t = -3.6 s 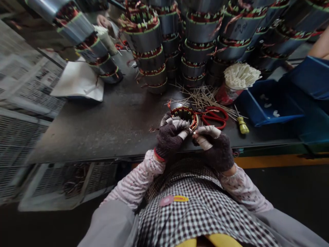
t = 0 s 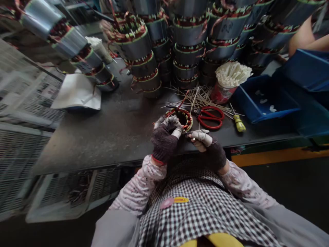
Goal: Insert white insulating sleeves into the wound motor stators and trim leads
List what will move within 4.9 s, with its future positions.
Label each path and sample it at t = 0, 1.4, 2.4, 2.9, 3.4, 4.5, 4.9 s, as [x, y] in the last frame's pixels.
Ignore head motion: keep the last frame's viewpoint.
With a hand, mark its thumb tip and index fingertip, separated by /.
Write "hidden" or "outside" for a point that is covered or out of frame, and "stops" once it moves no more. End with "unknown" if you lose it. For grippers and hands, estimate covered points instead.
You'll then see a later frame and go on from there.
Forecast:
white insulating sleeve: hidden [189, 117] [190, 143] [185, 141] [185, 141] [188, 142] [177, 127]
left hand: [179, 126]/[180, 123] [182, 131]/[182, 132] [176, 129]/[177, 123] [175, 131]/[174, 122] [177, 132]/[174, 121] [176, 129]/[175, 118] [177, 130]/[175, 121]
right hand: [190, 138]/[186, 136] [196, 99]/[194, 99] [200, 161]/[199, 158] [193, 152]/[187, 148] [193, 152]/[187, 147] [198, 155]/[195, 149] [188, 144]/[181, 141]

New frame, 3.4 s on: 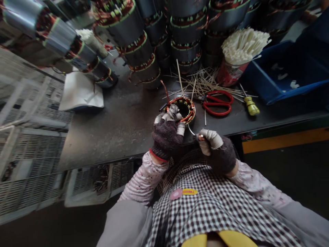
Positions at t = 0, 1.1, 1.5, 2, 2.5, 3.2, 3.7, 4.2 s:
wound motor stator: [181, 112] [181, 113] [181, 113] [178, 112] [177, 110] [178, 112] [176, 118] [179, 118]
white insulating sleeve: [192, 131] [194, 131] [182, 117] hidden hidden hidden [186, 114] [188, 115]
red-handled scissors: [215, 103] [215, 103] [215, 103] [215, 103] [215, 103] [215, 103] [221, 107] [225, 110]
left hand: [182, 123]/[178, 111] [181, 119]/[179, 107] [182, 120]/[179, 111] [183, 121]/[183, 119] [185, 123]/[186, 120] [184, 124]/[185, 121] [186, 126]/[184, 122] [179, 132]/[169, 119]
right hand: [200, 142]/[194, 137] [207, 144]/[203, 138] [194, 134]/[187, 131] [188, 124]/[186, 123] [187, 121]/[182, 118] [192, 130]/[188, 129] [190, 93]/[183, 91] [220, 113]/[220, 107]

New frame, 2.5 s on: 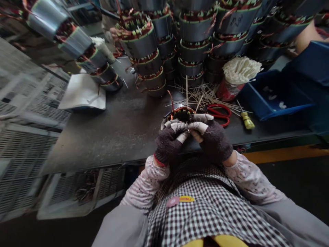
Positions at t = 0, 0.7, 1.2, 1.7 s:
wound motor stator: [181, 119] [182, 120] [180, 126] [182, 127]
red-handled scissors: [218, 114] [218, 114] [222, 119] [225, 122]
left hand: [188, 131]/[189, 129] [186, 133]/[187, 129] [188, 135]/[187, 130] [181, 139]/[173, 126]
right hand: [190, 129]/[186, 126] [195, 139]/[191, 137] [197, 104]/[189, 102] [220, 125]/[220, 119]

